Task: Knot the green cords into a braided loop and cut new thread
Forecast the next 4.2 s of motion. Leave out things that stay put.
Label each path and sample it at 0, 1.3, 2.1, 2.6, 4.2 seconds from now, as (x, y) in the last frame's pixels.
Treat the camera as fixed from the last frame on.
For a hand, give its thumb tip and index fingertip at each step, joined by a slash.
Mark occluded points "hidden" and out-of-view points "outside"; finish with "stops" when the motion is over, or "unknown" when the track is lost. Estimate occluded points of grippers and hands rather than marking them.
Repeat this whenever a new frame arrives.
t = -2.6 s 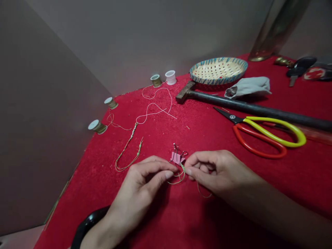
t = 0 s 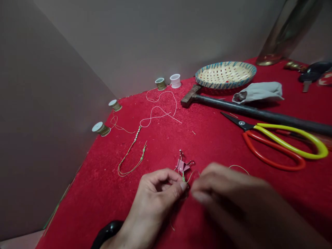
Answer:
right hand: (201, 195)/(198, 211) (203, 194)/(193, 203) (203, 188)/(190, 195) (210, 204)/(190, 196) (202, 193)/(198, 211)

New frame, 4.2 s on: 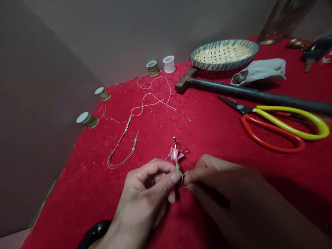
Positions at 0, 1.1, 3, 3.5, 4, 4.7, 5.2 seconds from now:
green braided cord: (178, 169) (178, 168) (180, 172) (181, 172) (183, 173) (184, 175) (184, 176)
left hand: (185, 171)/(178, 176) (179, 171)/(180, 174) (181, 180)/(183, 178) unknown
right hand: (197, 181)/(193, 200) (189, 170)/(184, 180) (189, 179)/(176, 179) (189, 174)/(189, 177) (190, 170)/(193, 177) (186, 176)/(181, 185) (192, 175)/(191, 188)

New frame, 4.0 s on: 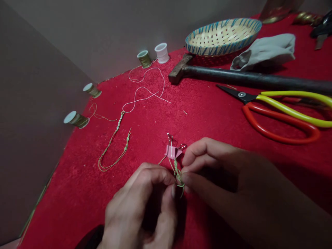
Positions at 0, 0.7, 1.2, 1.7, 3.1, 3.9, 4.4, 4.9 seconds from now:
left hand: (172, 184)/(178, 187) (173, 189)/(187, 183) (168, 181)/(173, 182) (170, 178)/(171, 180) (177, 180)/(177, 193) (170, 181)/(165, 177) unknown
right hand: (186, 171)/(189, 180) (182, 177)/(175, 191) (189, 175)/(187, 192) (190, 175)/(182, 188) (180, 179)/(183, 183) (187, 187)/(187, 193) (192, 182)/(192, 197) (181, 178)/(177, 182)

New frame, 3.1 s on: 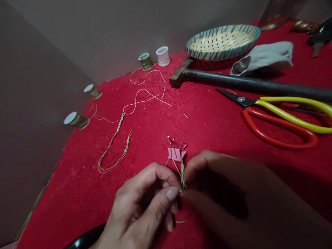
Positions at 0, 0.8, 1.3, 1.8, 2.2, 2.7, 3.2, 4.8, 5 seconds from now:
left hand: (177, 183)/(178, 197) (171, 185)/(165, 181) unknown
right hand: (180, 183)/(183, 187) (187, 191)/(187, 197) (192, 186)/(193, 201) (182, 181)/(178, 185) (192, 189)/(186, 199) (185, 191)/(183, 199) (198, 173)/(192, 194) unknown

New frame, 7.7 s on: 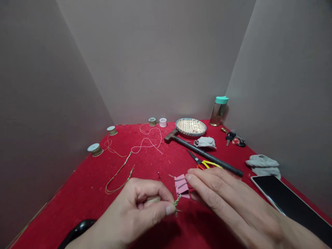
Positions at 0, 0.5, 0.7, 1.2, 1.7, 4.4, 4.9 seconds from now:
green braided cord: (177, 203) (201, 202) (196, 194) (195, 191) (195, 191) (193, 180) (197, 189)
pink binder clip: (182, 185) (213, 167) (220, 145) hidden hidden (225, 147) (225, 147)
left hand: (179, 201)/(171, 219) (201, 201)/(193, 227) (198, 192)/(192, 213) (198, 192)/(193, 211) (200, 190)/(195, 206) (198, 179)/(192, 201) (198, 184)/(199, 206)
right hand: (216, 199)/(187, 186) (257, 199)/(230, 166) (235, 148)/(225, 149) (220, 149)/(219, 145) (211, 156)/(199, 150) unknown

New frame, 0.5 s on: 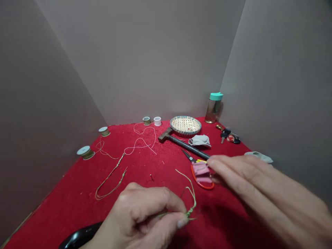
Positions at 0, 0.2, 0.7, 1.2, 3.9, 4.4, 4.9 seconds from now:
green braided cord: (189, 212) (184, 203) (182, 201) (183, 201) (181, 187) (185, 197) (194, 209)
pink binder clip: (202, 172) (213, 144) hidden hidden (215, 149) stops
left hand: (189, 211)/(180, 240) (185, 202)/(179, 225) (184, 203)/(179, 224) (187, 200)/(182, 217) (186, 186)/(180, 211) (185, 193)/(186, 217) (198, 207)/(196, 231)
right hand: (249, 206)/(220, 171) (229, 147)/(218, 148) (214, 147)/(214, 143) (202, 157)/(191, 151) unknown

